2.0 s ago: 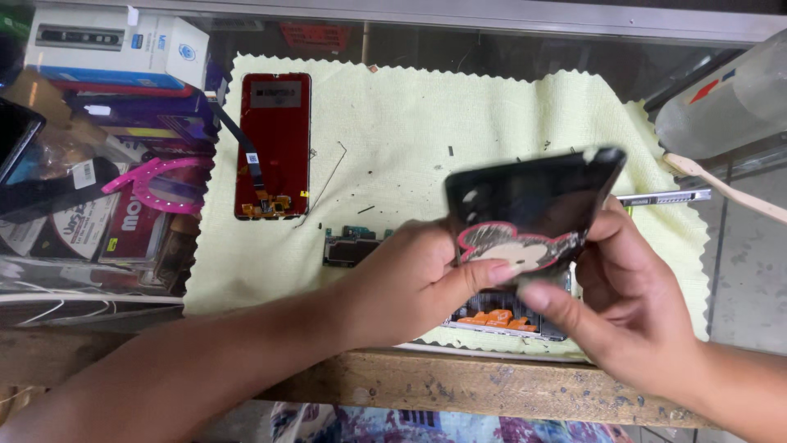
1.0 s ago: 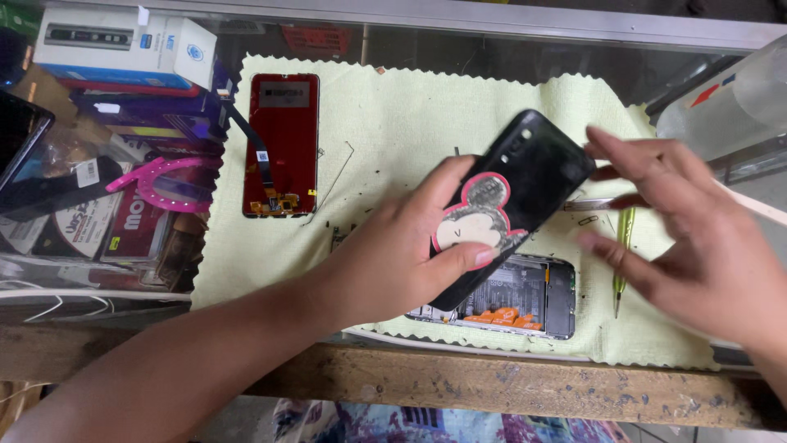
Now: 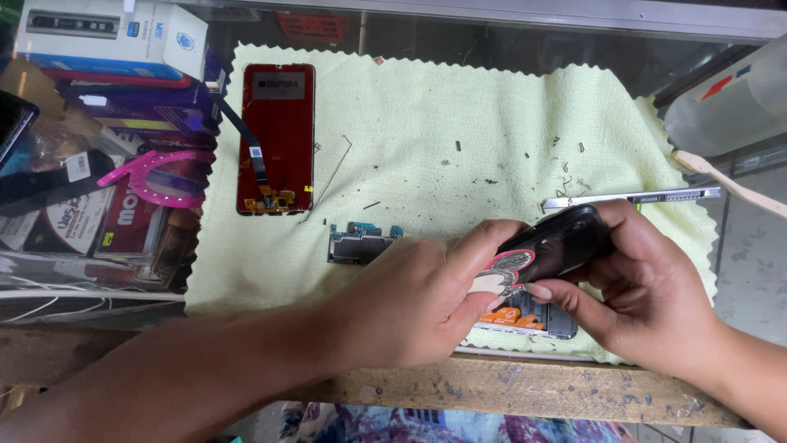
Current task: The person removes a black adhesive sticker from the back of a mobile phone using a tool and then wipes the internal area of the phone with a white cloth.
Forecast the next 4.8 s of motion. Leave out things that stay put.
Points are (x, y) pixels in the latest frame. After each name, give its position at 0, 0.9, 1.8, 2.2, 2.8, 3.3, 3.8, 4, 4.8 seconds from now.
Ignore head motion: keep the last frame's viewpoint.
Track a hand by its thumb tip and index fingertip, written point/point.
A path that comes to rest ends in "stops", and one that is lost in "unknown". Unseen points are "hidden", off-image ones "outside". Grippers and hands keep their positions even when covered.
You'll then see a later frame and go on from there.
black phone back cover with cartoon sticker: (523, 256) (525, 223) (514, 210) (516, 211) (513, 211) (512, 211) (518, 208) stops
left hand: (490, 303)/(515, 222) (493, 282)/(496, 161) (529, 267)/(496, 242) (505, 245)/(501, 221) (487, 265)/(513, 247) (521, 252)/(512, 227) (510, 252)/(509, 222) (494, 254)/(521, 238) (512, 242)/(490, 225)
right hand: (549, 289)/(559, 239) (566, 278)/(545, 260) (568, 253)/(538, 237) (568, 255)/(537, 232) (571, 251)/(542, 233) (571, 252)/(539, 229) (575, 246)/(542, 228) (576, 247)/(544, 227) (582, 245)/(548, 224)

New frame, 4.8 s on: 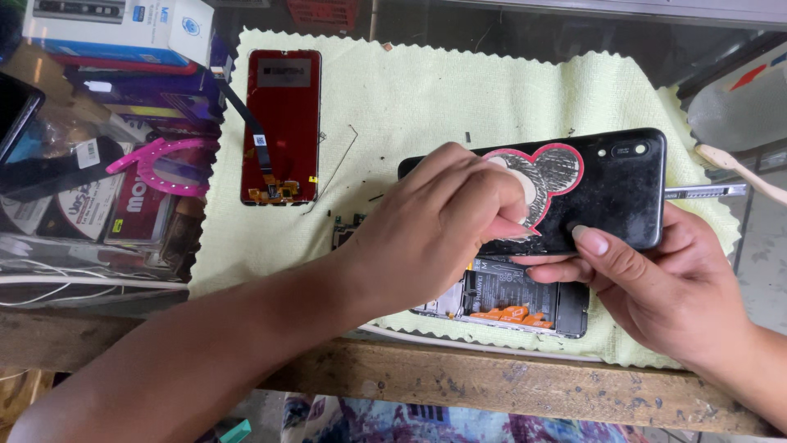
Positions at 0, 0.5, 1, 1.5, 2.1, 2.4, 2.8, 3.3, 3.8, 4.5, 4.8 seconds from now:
black phone back cover with cartoon sticker: (535, 197) (537, 199) (549, 198) (550, 174) (552, 162) (545, 166) (539, 166) (522, 185) (509, 202) stops
clear plastic bottle: (743, 100) (743, 100) (743, 100) (743, 100) (743, 100) (743, 100) (743, 100) (743, 100) (779, 81) (666, 104) (651, 69)
left hand: (525, 232)/(502, 214) (494, 236)/(531, 223) (490, 207)/(481, 182) (378, 62)/(384, 22) (380, 53)/(386, 93) (422, 80)/(413, 44) (486, 181)/(461, 94) (475, 250)/(474, 138) (483, 270)/(476, 151) (485, 262)/(478, 130) (483, 261)/(476, 123)
right hand: (598, 238)/(563, 216) (595, 243)/(562, 221) (603, 242)/(574, 208) (610, 213)/(588, 194) (593, 216)/(580, 166) (592, 218)/(580, 165) (594, 205)/(595, 151) (694, 164)/(735, 93) (737, 112)/(721, 106) (669, 146)/(561, 138) (610, 105)/(538, 97)

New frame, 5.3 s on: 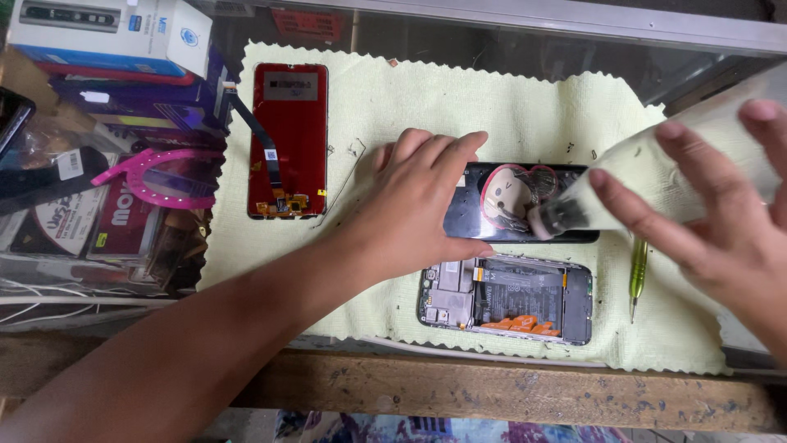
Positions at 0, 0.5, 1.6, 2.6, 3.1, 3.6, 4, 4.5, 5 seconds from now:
clear plastic bottle: (689, 160) (654, 94) (707, 146) (733, 136) stops
silver utility knife: (725, 205) (725, 205) (725, 205) (725, 205) (632, 204) (629, 216) (592, 220) (575, 218) (576, 217)
left hand: (483, 260)/(477, 130) (485, 259)/(476, 129) (482, 255)/(472, 136) (478, 253)/(481, 155) (477, 251)/(491, 162) (474, 247)/(501, 195) (470, 248)/(495, 194) stops
right hand: (678, 193)/(606, 175) (597, 156)/(564, 137) (685, 186)/(636, 137) (710, 200)/(719, 165) (633, 216)/(628, 195) (642, 234)/(598, 233) (605, 256)/(551, 232) (593, 251)/(541, 233) (603, 251)/(553, 234)

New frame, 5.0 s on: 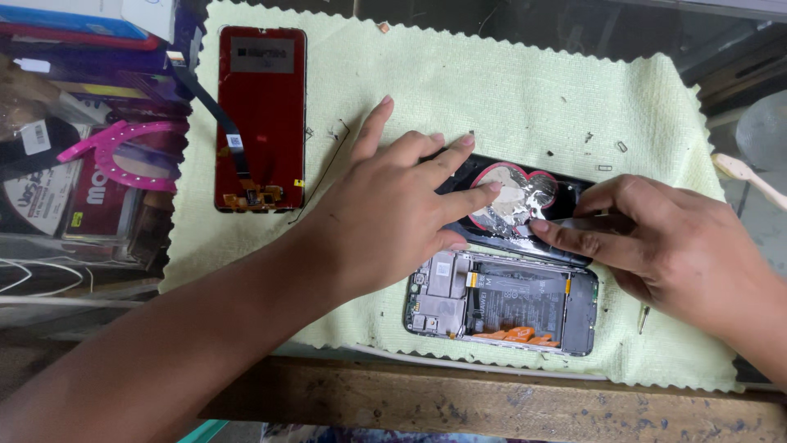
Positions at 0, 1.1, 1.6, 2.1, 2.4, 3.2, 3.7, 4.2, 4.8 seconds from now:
black phone back cover with cartoon sticker: (502, 206) (502, 206) (505, 207) (505, 206) (505, 205) (505, 191) stops
silver utility knife: (584, 225) (572, 249) (568, 251) (572, 252) (576, 248) (594, 245) (590, 249) (583, 249) (580, 244)
left hand: (465, 248)/(492, 193) (462, 250)/(493, 194) (460, 252)/(490, 197) (463, 251)/(491, 198) (466, 251)/(493, 196) (478, 257)/(501, 203) (481, 253)/(510, 197) (477, 256)/(496, 166) (473, 251)/(468, 154)
right hand: (610, 254)/(556, 235) (599, 278)/(540, 244) (604, 283)/(534, 236) (601, 280)/(538, 244) (593, 277)/(539, 241) (614, 296)/(553, 228) (603, 302)/(551, 232) (602, 298)/(549, 228) (600, 287)/(551, 224)

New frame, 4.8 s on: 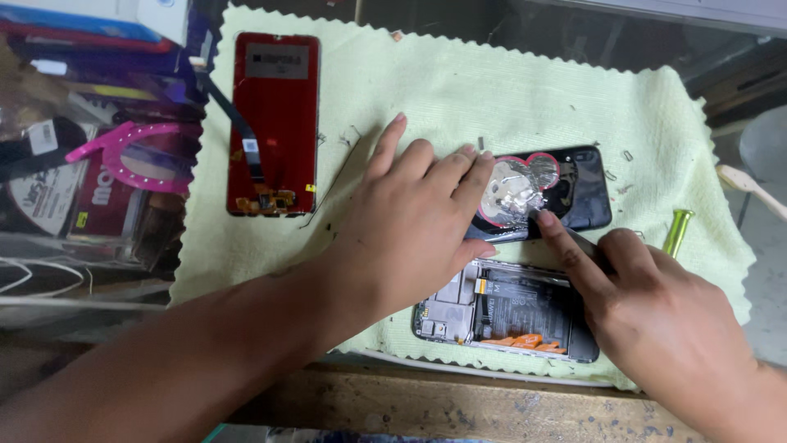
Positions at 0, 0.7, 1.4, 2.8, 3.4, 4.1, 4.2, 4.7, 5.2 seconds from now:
silver utility knife: (588, 249) (596, 253) (576, 240) (579, 260) (634, 204) (769, 363) stops
green screwdriver: (676, 234) (676, 234) (676, 234) (676, 234) (676, 234) (676, 234) (677, 274) (715, 305) (697, 336)
right hand: (604, 293)/(557, 229) (609, 303)/(556, 232) (603, 296)/(546, 229) (595, 298)/(541, 233) (663, 244)/(630, 187) (734, 266)/(729, 252) (705, 266)/(687, 242) (738, 299)/(727, 279) (726, 130)/(727, 132)

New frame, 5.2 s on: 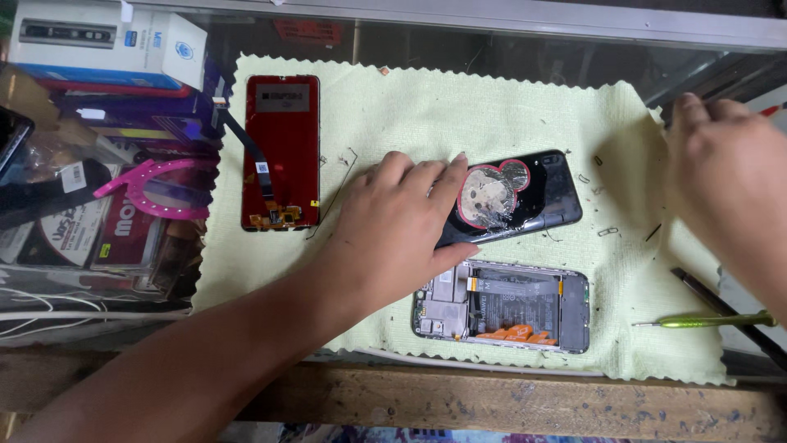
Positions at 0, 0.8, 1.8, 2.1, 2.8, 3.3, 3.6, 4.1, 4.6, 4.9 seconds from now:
black phone back cover with cartoon sticker: (489, 201) (485, 205) (473, 203) stops
pale cloth with zigzag edges: (449, 215) (440, 214) (427, 217) stops
right hand: (682, 128)/(686, 130) (589, 230)/(590, 211) (543, 251)/(494, 237) (557, 252)/(507, 234) (558, 248)/(503, 230) (546, 253)/(495, 233) (537, 247)/(490, 227) (540, 245)/(509, 226) (533, 247)/(493, 220) (547, 251)/(497, 229)

